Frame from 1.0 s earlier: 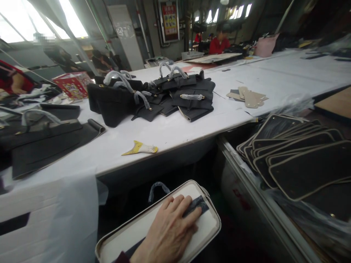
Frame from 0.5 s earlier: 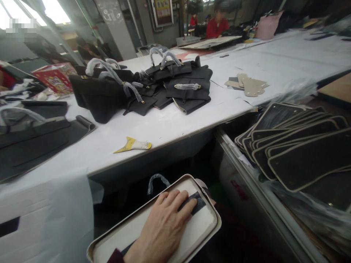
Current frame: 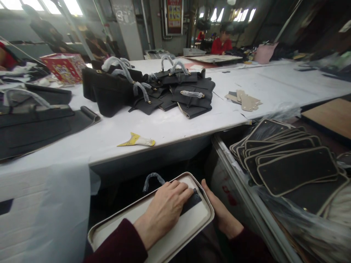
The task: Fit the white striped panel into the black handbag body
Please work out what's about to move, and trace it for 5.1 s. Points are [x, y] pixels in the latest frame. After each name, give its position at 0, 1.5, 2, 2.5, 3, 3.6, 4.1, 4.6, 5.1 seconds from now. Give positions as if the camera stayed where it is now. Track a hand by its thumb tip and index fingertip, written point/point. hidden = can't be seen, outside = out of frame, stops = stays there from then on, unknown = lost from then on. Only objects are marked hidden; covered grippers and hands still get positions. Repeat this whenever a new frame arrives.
white panel with black stripe: [151, 223] [148, 227] [150, 223] [152, 221] [148, 223] [148, 232] [152, 230] [150, 229] [139, 221]
black handbag body: [141, 196] [137, 200] [142, 197] [144, 195] [139, 197] [134, 201] [135, 200] [136, 199] [139, 197]
left hand: [187, 200]/[191, 198] [186, 212]/[192, 210] [189, 206]/[198, 201] [191, 206]/[201, 198] [190, 206]/[197, 201] [187, 205]/[195, 202] [188, 208]/[193, 200] [188, 209]/[193, 205] [165, 225]/[181, 210]

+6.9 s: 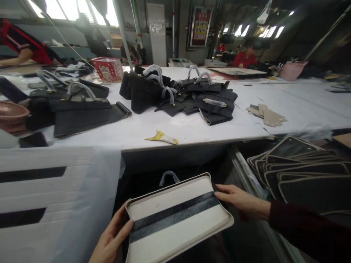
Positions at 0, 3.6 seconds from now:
white panel with black stripe: [175, 215] [182, 206]
left hand: [130, 216]/[127, 202] [192, 193]/[198, 180]
right hand: [214, 193]/[205, 188] [179, 164]/[181, 172]

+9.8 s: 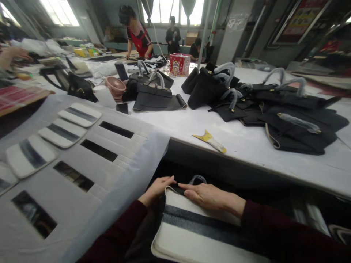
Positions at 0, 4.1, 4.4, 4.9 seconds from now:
white panel with black stripe: [200, 230] [211, 234] [214, 240] [211, 238]
black handbag body: [184, 200] outside outside outside
left hand: [178, 177]/[179, 185] outside outside outside
right hand: [186, 192]/[179, 184] outside outside outside

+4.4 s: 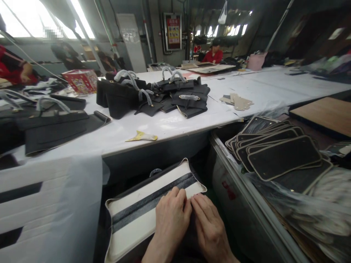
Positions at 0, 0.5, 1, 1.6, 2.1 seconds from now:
white panel with black stripe: [152, 202] [151, 202] [150, 202] [147, 203] [144, 205]
black handbag body: [165, 232] [155, 237] [157, 230] [164, 220] [157, 226]
left hand: [185, 198]/[186, 205] [177, 208]/[178, 214] [157, 222]/[160, 228] [137, 239]/[140, 242] [119, 255]/[119, 255]
right hand: [201, 216]/[193, 201] [188, 220]/[184, 204] [169, 235]/[163, 219] [154, 250]/[142, 235] [142, 261]/[127, 248]

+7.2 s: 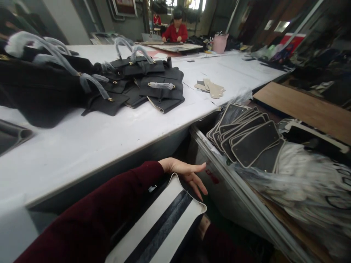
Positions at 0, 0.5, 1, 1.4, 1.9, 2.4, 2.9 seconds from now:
white panel with black stripe: [160, 227] [168, 217] stops
black handbag body: [140, 216] [149, 202] [147, 203] [148, 203] [150, 202] [149, 203] [147, 205]
yellow scraper with white handle: hidden hidden [204, 183] [224, 219] [216, 213] [212, 213] [209, 215]
left hand: [205, 165]/[207, 197] [209, 179]/[209, 206] [201, 195]/[210, 205] [193, 204]/[211, 206] [197, 207]/[213, 204] [197, 207]/[213, 206] [198, 206]/[211, 206]

